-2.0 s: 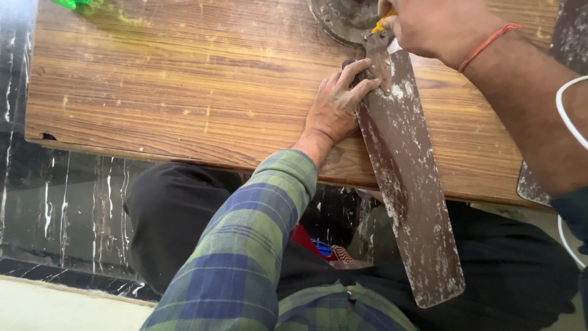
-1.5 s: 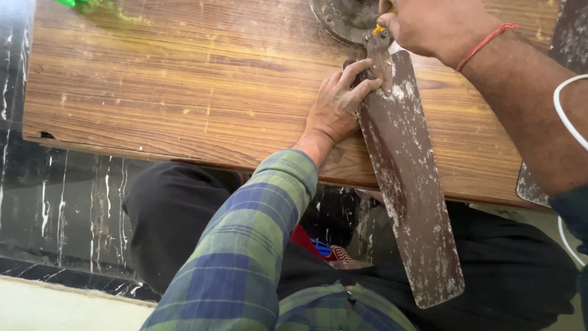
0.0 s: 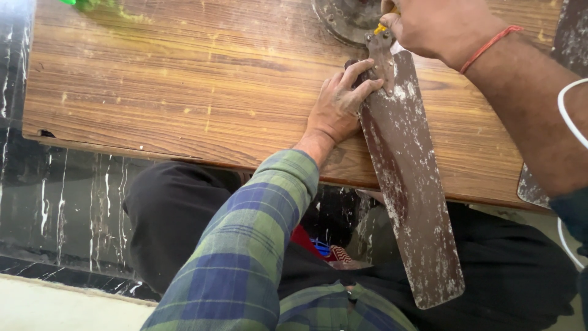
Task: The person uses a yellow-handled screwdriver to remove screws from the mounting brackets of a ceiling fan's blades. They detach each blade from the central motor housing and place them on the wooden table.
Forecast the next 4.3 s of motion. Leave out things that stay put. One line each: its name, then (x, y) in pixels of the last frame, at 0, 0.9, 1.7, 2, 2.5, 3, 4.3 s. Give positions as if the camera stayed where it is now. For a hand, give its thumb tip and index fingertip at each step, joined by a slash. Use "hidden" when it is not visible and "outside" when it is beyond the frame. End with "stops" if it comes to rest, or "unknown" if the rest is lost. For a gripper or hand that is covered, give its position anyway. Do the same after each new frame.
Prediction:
yellow-handled screwdriver: (382, 27) (381, 27) (387, 16) (383, 17) (392, 20) (400, 21) (407, 12)
right hand: (382, 24)/(391, 17) (383, 18)/(392, 9) (384, 20)/(399, 15) (384, 21)/(388, 13) (395, 19)/(400, 10) (404, 16)/(415, 9) (399, 16)/(415, 12)

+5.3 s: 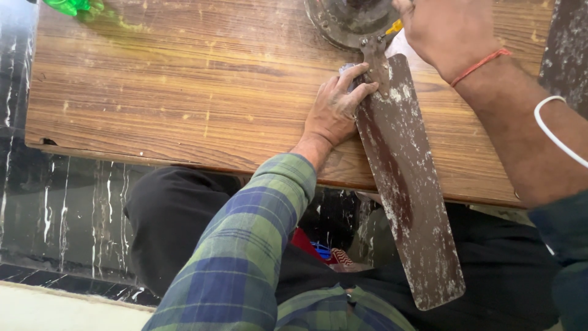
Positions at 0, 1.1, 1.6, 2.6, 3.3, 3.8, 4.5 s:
yellow-handled screwdriver: (396, 26) (426, 64) (426, 61) (427, 66) stops
right hand: (397, 11)/(414, 9) (430, 79)/(440, 64) (416, 50)/(424, 48) (440, 36)/(443, 33) (475, 45)/(479, 44) (482, 45)/(493, 44) (484, 44)/(491, 38)

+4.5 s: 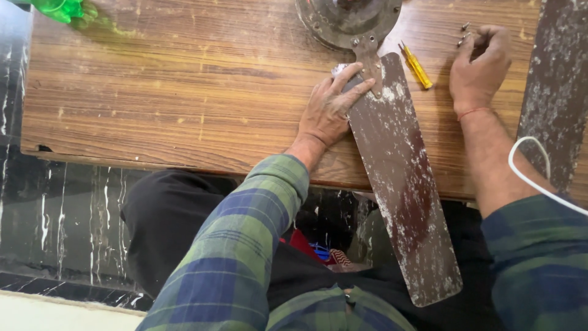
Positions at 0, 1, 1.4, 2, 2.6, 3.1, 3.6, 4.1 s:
right hand: (470, 45)/(477, 39) (354, 44)/(367, 42) (352, 44)/(364, 39) (352, 45)/(364, 41) (353, 45)/(365, 40) (352, 46)/(364, 39) (351, 45)/(363, 40) (350, 46)/(358, 40)

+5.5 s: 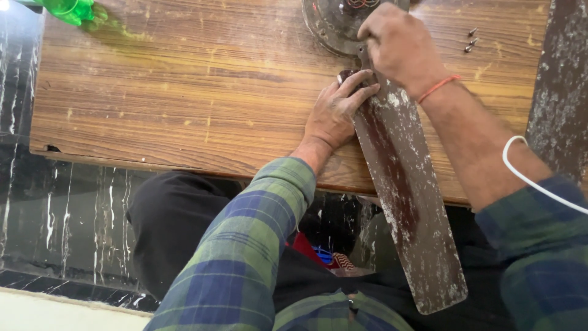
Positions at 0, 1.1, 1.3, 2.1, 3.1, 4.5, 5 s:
brown paint-flecked fan blade: (406, 182) (406, 184) (406, 185) (407, 185) (405, 190) (495, 128) (564, 90)
small metal screw: hidden (498, 47) (483, 50) (474, 54) (468, 59) stops
left hand: (358, 108)/(376, 86) (365, 106)/(376, 86) (366, 107)/(377, 86) (365, 106)/(378, 86) (370, 112)/(376, 87) (367, 17)/outside unknown
right hand: (373, 38)/(369, 39) (492, 53)/(495, 51) (480, 55)/(486, 53) (470, 60)/(476, 63) (450, 115)/(468, 105) (459, 143)/(505, 118) (515, 92)/(563, 81)

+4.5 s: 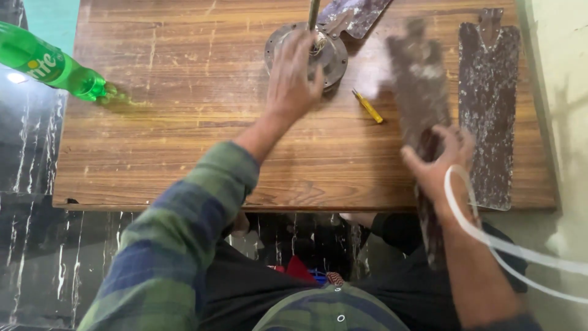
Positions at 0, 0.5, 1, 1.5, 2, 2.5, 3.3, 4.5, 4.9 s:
yellow-handled screwdriver: (368, 108) (368, 108) (368, 108) (368, 108) (368, 108) (365, 105) (326, 90) hidden (315, 93)
brown paint-flecked fan blade: (428, 138) (482, 109) (483, 109) (481, 113) stops
brown paint-flecked fan blade: (364, 13) (364, 13) (402, 97) (421, 140) (389, 191) (392, 194) (403, 196) stops
round fan motor housing with rod: (308, 57) (305, 57) (302, 57) (300, 56) (301, 58) (297, 69) stops
right hand: (406, 153)/(437, 131) (449, 114)/(482, 102) (464, 99)/(491, 84) (438, 114)/(454, 92) (374, 143)/(377, 132) (371, 113)/(377, 110) (327, 93)/(330, 86) (325, 94)/(339, 87) (321, 90)/(336, 82)

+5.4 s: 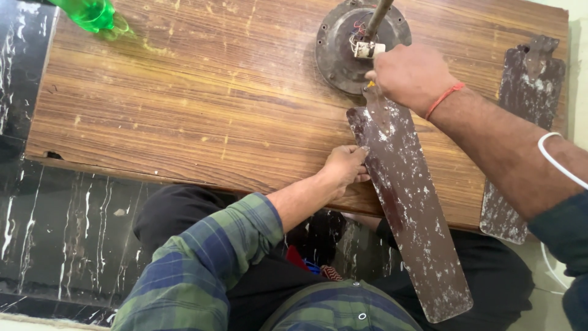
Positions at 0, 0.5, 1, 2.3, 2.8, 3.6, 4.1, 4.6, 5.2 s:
yellow-handled screwdriver: (371, 83) (373, 82) (374, 82) hidden (390, 82) (389, 73) (386, 84) stops
left hand: (367, 150)/(372, 156) (363, 139)/(350, 125) (358, 148)/(359, 129) (362, 141)/(368, 147) stops
right hand: (372, 81)/(389, 76) (374, 77)/(376, 73) (381, 79)/(378, 75) (387, 81)/(404, 81) (388, 77)/(408, 77) (387, 83)/(398, 72) (387, 82)/(400, 74) (388, 80)/(404, 75) (389, 85)/(400, 83)

